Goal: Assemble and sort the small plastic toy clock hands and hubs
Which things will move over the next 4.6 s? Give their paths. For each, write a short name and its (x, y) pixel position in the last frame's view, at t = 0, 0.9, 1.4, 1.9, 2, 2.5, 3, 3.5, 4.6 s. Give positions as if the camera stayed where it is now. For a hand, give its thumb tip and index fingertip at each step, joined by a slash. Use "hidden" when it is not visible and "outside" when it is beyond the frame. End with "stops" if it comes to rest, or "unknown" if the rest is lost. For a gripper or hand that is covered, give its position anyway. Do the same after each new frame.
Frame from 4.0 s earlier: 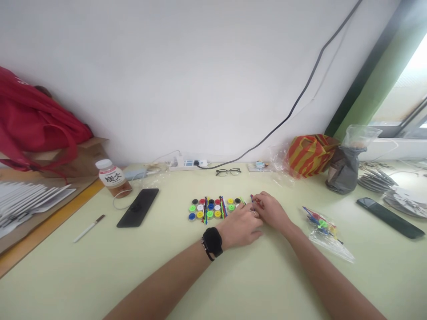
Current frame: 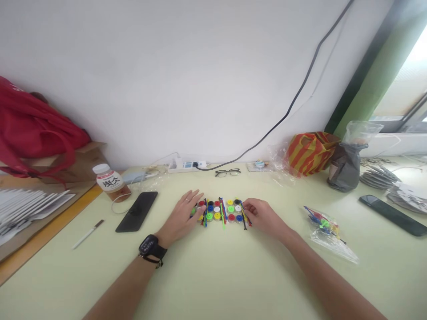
left hand: (204, 207)/(206, 196) (209, 215)/(211, 201) (210, 215)/(213, 201) (210, 216)/(212, 200) (209, 214)/(211, 199) (207, 213)/(210, 198) (225, 232)/(234, 218) (212, 213)/(215, 199) (207, 208)/(208, 197)
right hand: (247, 212)/(244, 213) (234, 218)/(231, 201) (231, 218)/(224, 202) (232, 214)/(229, 197) (236, 210)/(233, 200) (236, 214)/(233, 204) (237, 216)/(230, 203) (244, 207)/(241, 203) (240, 225)/(236, 202)

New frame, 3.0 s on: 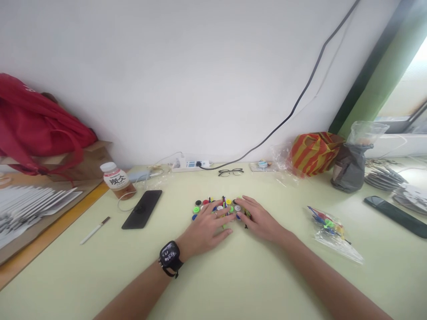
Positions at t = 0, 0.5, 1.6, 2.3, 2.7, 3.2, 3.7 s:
left hand: (229, 230)/(238, 217) (216, 211)/(219, 198) (211, 207)/(211, 196) (210, 204)/(210, 192) (199, 194)/(203, 188) (204, 199)/(206, 189) unknown
right hand: (240, 215)/(234, 202) (248, 206)/(245, 202) (244, 223)/(240, 201) (239, 225)/(241, 197) (240, 220)/(239, 197) (245, 218)/(238, 206) (265, 204)/(261, 193)

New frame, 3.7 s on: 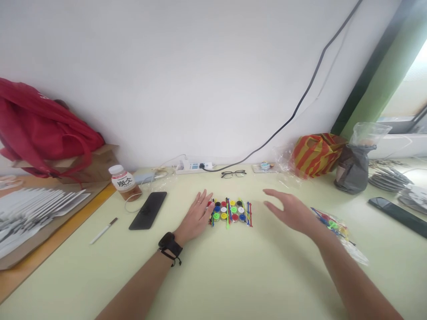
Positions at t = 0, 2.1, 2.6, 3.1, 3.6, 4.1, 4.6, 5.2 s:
clear plastic bag: (342, 238) (303, 165) (283, 159) stops
green clock hand: hidden (280, 211) (280, 210) (269, 191) (257, 195) (262, 188) (263, 195) (269, 204)
green round hub: hidden (279, 211) (278, 208) (263, 187) (252, 191) (260, 188) (262, 195) (252, 204)
right hand: (268, 205)/(264, 194) (307, 159)/(310, 157) (282, 173)/(278, 171) (278, 206)/(276, 203) (274, 214)/(272, 214) (260, 193)/(260, 193) (265, 196)/(264, 196) (276, 210)/(278, 208)

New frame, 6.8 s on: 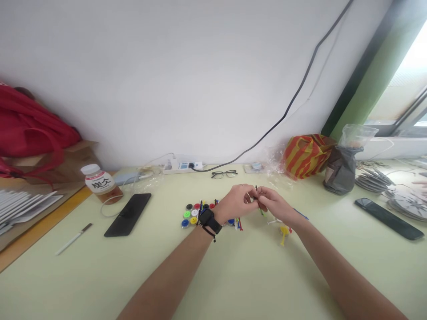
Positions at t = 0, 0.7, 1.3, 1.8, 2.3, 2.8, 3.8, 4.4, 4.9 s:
black clock hand: (259, 201) (268, 207) stops
black round hub: (255, 197) (249, 208) hidden hidden hidden hidden hidden hidden hidden
white clock hand: (276, 221) (277, 220) (258, 189) (258, 195) (261, 202) (263, 208) hidden hidden hidden
white round hub: hidden hidden (257, 190) (256, 195) (255, 211) (249, 217) (244, 214) stops
red clock hand: (292, 226) (292, 226) (292, 226) (292, 226) (292, 226) (292, 229) (261, 199) (264, 207) (264, 208)
red round hub: (288, 222) (288, 222) (288, 222) (288, 222) (288, 222) (288, 224) (260, 196) (258, 216) (252, 214)
left hand: (257, 204)/(258, 201) (251, 207)/(252, 206) (265, 204)/(262, 193) (256, 199)/(257, 198) (254, 216)/(259, 213) (247, 223)/(252, 221) (261, 203)/(261, 196) (259, 222)/(262, 221) (255, 207)/(254, 205)
right hand: (259, 200)/(257, 201) (282, 219)/(282, 217) (257, 194)/(264, 197) (258, 197)/(257, 195) (261, 202)/(256, 200) (286, 222)/(292, 222) (263, 201)/(263, 201) (265, 203)/(264, 204) (290, 233)/(286, 230)

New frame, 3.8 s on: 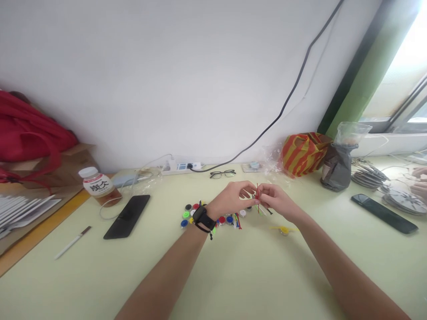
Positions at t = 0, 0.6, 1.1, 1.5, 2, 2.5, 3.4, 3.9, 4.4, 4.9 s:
red clock hand: (258, 197) (262, 205) stops
red round hub: (257, 195) (256, 214) (250, 213) stops
yellow clock hand: (284, 229) (284, 229) (278, 224) (261, 197) (258, 197) (262, 208) stops
yellow round hub: (284, 230) (284, 230) (281, 225) (260, 195) (253, 222) (246, 224) (244, 220) stops
blue clock hand: hidden hidden hidden hidden (298, 211) (290, 203) (279, 193) (269, 191) (253, 193) (255, 199)
blue round hub: hidden hidden hidden hidden hidden hidden (281, 195) (269, 193) (253, 194) (256, 217)
left hand: (259, 201)/(259, 195) (257, 220)/(260, 220) (253, 206)/(253, 204) (262, 205)/(260, 199) (253, 228)/(256, 225) (244, 228)/(247, 226) (249, 213)/(239, 208) (254, 201)/(249, 197) (253, 199)/(254, 197) (259, 225)/(258, 222)
right hand: (261, 200)/(260, 199) (263, 202)/(262, 202) (288, 231)/(284, 227) (265, 203)/(264, 201) (255, 203)/(252, 199) (269, 192)/(268, 193) (281, 196)/(283, 200) (264, 189)/(268, 194) (252, 196)/(253, 196) (257, 205)/(252, 203)

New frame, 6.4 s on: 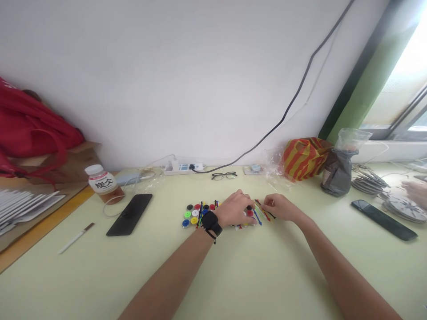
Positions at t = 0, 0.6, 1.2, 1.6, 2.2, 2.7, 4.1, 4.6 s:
green round hub: hidden (243, 212) (238, 205) (240, 203) hidden hidden hidden (241, 206)
yellow clock hand: (263, 211) (263, 211) (263, 211) (263, 211) (263, 211) (263, 213) (261, 218) (257, 220)
left hand: (259, 227)/(254, 214) (248, 227)/(249, 209) (243, 208)/(244, 209) (246, 209)/(246, 204) (257, 217)/(255, 212) (259, 221)/(256, 211) (253, 220)/(251, 210) (248, 217)/(248, 206)
right hand: (263, 207)/(267, 211) (265, 209)/(269, 213) (267, 208)/(268, 212) (266, 209)/(269, 212) (267, 208)/(271, 209) (259, 207)/(261, 209) (258, 212)/(256, 214) (255, 210)/(254, 212)

